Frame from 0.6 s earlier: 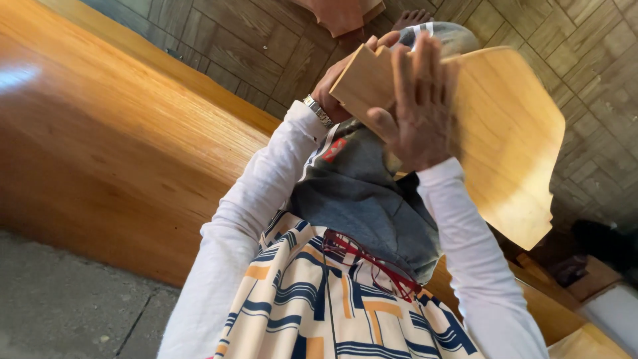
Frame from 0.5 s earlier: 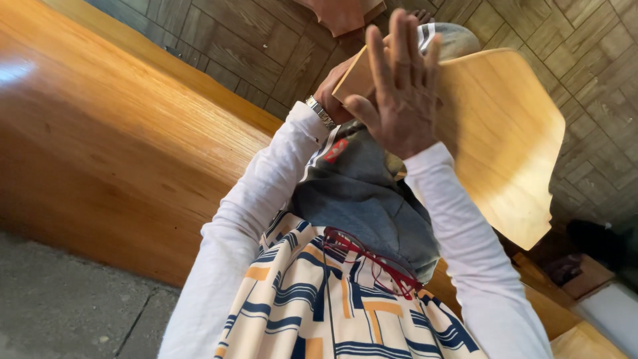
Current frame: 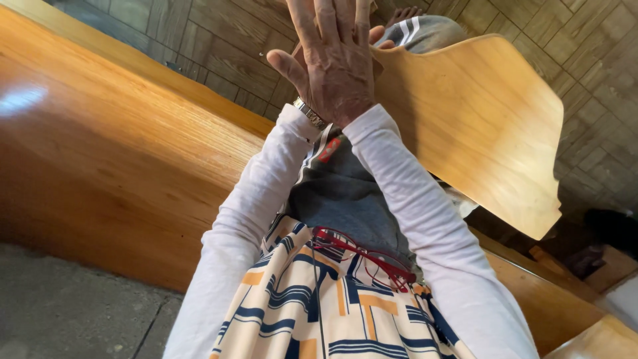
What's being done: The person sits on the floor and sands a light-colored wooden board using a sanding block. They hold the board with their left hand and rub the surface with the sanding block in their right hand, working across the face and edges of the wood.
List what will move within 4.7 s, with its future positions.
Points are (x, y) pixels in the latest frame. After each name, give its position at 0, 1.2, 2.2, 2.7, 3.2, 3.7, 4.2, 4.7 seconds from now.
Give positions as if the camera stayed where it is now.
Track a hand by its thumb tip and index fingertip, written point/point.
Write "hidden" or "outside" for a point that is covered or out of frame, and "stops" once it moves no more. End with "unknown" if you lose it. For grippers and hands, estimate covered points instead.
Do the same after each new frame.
light-colored shaped wooden board: (464, 120) (459, 122) (442, 119) (454, 123) (458, 140) (446, 133) (462, 140) (458, 145)
small dark sanding block: hidden (411, 113) (366, 114) (501, 154) hidden hidden hidden hidden
left hand: (309, 87)/(333, 69) (358, 70)/(375, 42) (331, 42)/(338, 49) (429, 125)/(434, 74) (435, 117)/(424, 67) (437, 92)/(424, 47) (419, 77)/(410, 33) (431, 85)/(426, 45)
right hand: (270, 58)/outside (382, 118)/(418, 56) (341, 112)/(370, 58) (488, 142)/(535, 122) (544, 193)/(578, 184) (501, 165)/(537, 160) (424, 139)/(463, 102) (543, 199)/(573, 199)

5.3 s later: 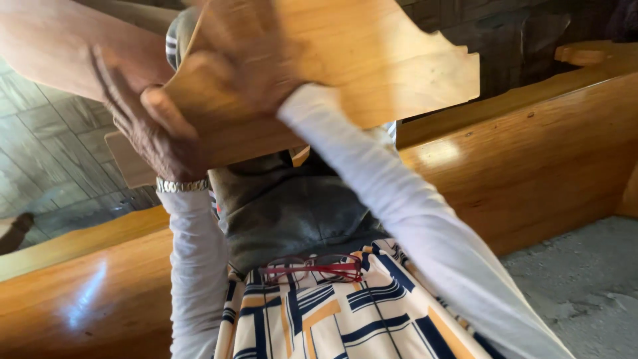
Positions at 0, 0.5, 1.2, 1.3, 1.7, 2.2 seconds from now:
light-colored shaped wooden board: (299, 70) (314, 75) (314, 83) (310, 79) (305, 87) (309, 83)
left hand: (147, 97)/(104, 59) (168, 97)/(108, 65) (187, 83)/(146, 56) (189, 81)/(154, 59) (182, 83)/(160, 63) (186, 83)/(167, 63)
right hand: (200, 66)/(203, 42) (197, 49)/outside (441, 52)/(479, 17) (419, 60)/(458, 20) (283, 75)/(305, 10) (445, 47)/(478, 18)

